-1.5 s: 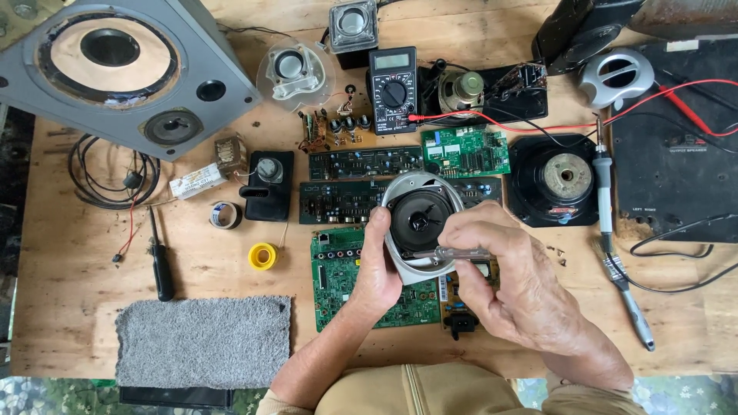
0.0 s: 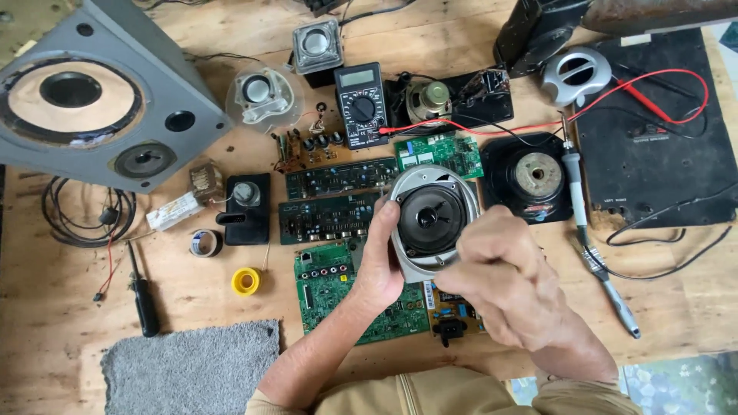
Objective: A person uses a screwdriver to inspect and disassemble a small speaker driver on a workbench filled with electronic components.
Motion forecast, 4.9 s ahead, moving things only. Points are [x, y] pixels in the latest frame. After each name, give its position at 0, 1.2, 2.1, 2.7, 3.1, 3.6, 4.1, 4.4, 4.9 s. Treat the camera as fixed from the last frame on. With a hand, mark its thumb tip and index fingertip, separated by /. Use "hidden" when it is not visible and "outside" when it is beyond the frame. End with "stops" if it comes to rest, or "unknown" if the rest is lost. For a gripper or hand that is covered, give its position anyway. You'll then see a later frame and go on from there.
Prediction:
small silver speaker with black driver: [431, 221] [422, 209] [421, 215] [426, 221] [428, 223] [429, 224] [420, 226] [393, 212] [393, 213]
clear-handled tester screwdriver: hidden [522, 242] [518, 248] [519, 233] [521, 232] [523, 236] [612, 263] [662, 279] [643, 295]
left hand: [393, 208]/[417, 195] [384, 198]/[406, 189] [389, 194]/[402, 192] [395, 196]/[410, 200] [396, 193]/[424, 204] [396, 200]/[418, 206] [387, 204]/[416, 195] [340, 177]/[379, 170] [338, 182]/[381, 178]
right hand: [461, 270]/[441, 271] [427, 224]/[415, 241] [409, 248]/[413, 247] [413, 253]/[411, 250] [417, 250]/[414, 246] [413, 253]/[420, 252] [438, 241]/[437, 239] [533, 234]/[544, 241] [544, 250]/[552, 248]

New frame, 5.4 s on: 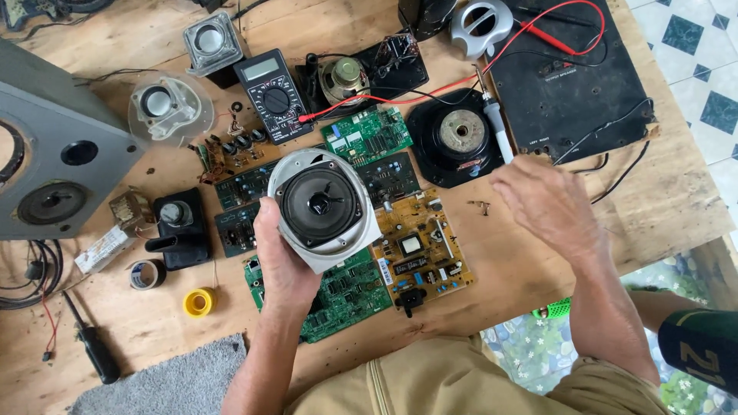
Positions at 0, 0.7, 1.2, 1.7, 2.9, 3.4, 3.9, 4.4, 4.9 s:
small silver speaker with black driver: [323, 206] [336, 213] [338, 216] [324, 232] [356, 261] [354, 262] [335, 260] [323, 265] [321, 265]
clear-handled tester screwdriver: hidden hidden hidden [475, 148] [389, 211] [390, 201] [384, 200] [409, 201] [409, 206]
left hand: [256, 196]/[306, 178] [285, 205]/[310, 180] [277, 216]/[295, 182] [283, 253]/[288, 200] [327, 272]/[325, 218] [322, 272]/[324, 222] [307, 265]/[303, 219] [293, 283]/[288, 224] [297, 283]/[284, 225]
right hand: [496, 186]/[496, 185] [411, 166]/[397, 157] [370, 190]/[353, 168] [452, 144]/[438, 135] [422, 198]/[446, 196] [389, 198]/[398, 165] [375, 214]/[357, 205] [395, 208]/[388, 203] [381, 215]/[385, 207]

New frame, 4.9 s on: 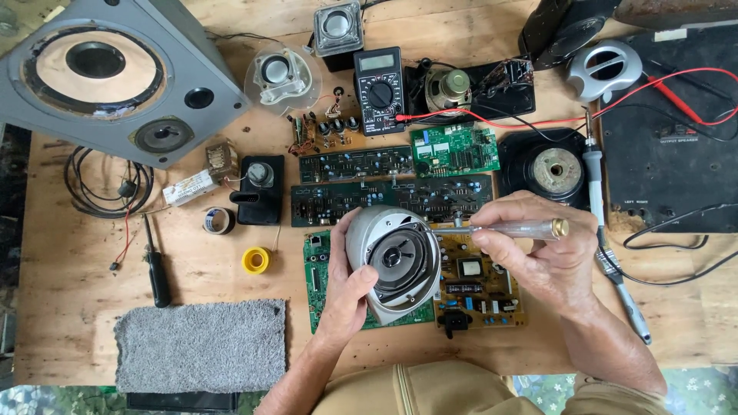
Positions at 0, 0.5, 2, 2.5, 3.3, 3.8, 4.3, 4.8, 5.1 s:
small silver speaker with black driver: [392, 261] [389, 257] [383, 250] [373, 241] [370, 239] [369, 242] [370, 241] [367, 248] [365, 239]
clear-handled tester screwdriver: [505, 229] [498, 213] [502, 219] [471, 202] [464, 202] [453, 207] [435, 212] [434, 223] [493, 221]
left hand: [373, 271]/[362, 213] [375, 268]/[355, 209] [374, 268]/[342, 207] [378, 270]/[327, 209] [384, 273]/[324, 211] [393, 277]/[319, 214] [381, 276]/[324, 211] [400, 287]/[317, 223] [363, 267]/[317, 205]
right hand: [473, 230]/[478, 224] [478, 218]/[472, 213] [492, 216]/[485, 211] [475, 200]/[460, 197] [474, 199]/[457, 199] [471, 200]/[456, 204] [463, 204]/[450, 205] [461, 213]/[447, 215] [505, 217]/[493, 215]

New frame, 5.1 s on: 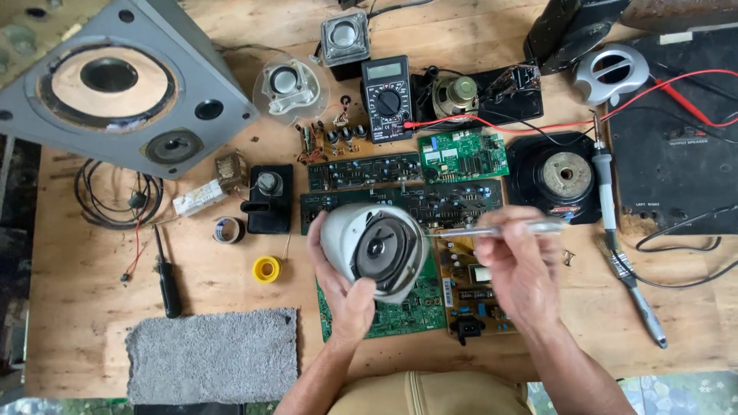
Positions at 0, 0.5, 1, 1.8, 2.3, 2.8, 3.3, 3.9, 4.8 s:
small silver speaker with black driver: [374, 250] [365, 245] [363, 246] [365, 250] [366, 251] [363, 249] [377, 242] [388, 254] [390, 263]
clear-handled tester screwdriver: [502, 231] [495, 259] [486, 274] [479, 282] [477, 281] [477, 265] [490, 259] [503, 242] [497, 241]
left hand: [373, 280]/[324, 216] [356, 279]/[317, 205] [363, 285]/[314, 207] [349, 279]/[319, 209] [351, 278]/[320, 210] [359, 285]/[317, 210] [348, 251]/[345, 208] [361, 270]/[359, 201] [366, 274]/[370, 205]
right hand: [513, 226]/[502, 225] [482, 258]/[482, 250] [461, 269]/[469, 260] [467, 281]/[470, 269] [463, 282]/[467, 271] [478, 260]/[477, 257] [478, 268]/[487, 254] [485, 250]/[486, 233] [486, 243]/[483, 233]

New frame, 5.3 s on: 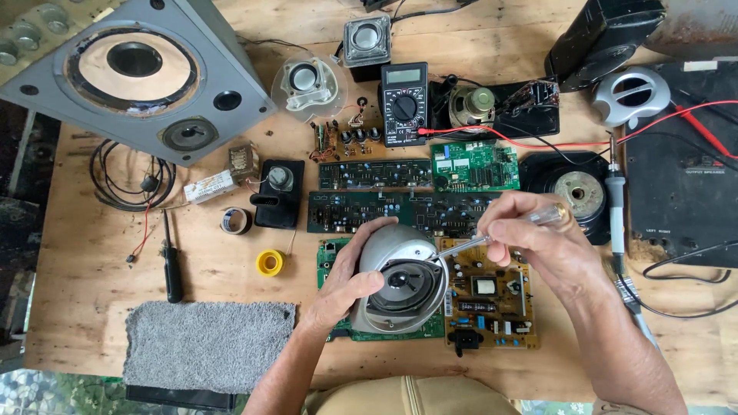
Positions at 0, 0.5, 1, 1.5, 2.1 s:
clear-handled tester screwdriver: [502, 232] [483, 231] [472, 231] [472, 226] [436, 225]
left hand: [381, 283]/[394, 219] [380, 281]/[400, 223] [387, 287]/[408, 226] [385, 281]/[402, 221] [393, 270]/[422, 233]
right hand: [492, 231]/[485, 232] [478, 221]/[474, 221] [469, 219]/[464, 222] [462, 226]/[456, 223] [426, 221]/[424, 230]

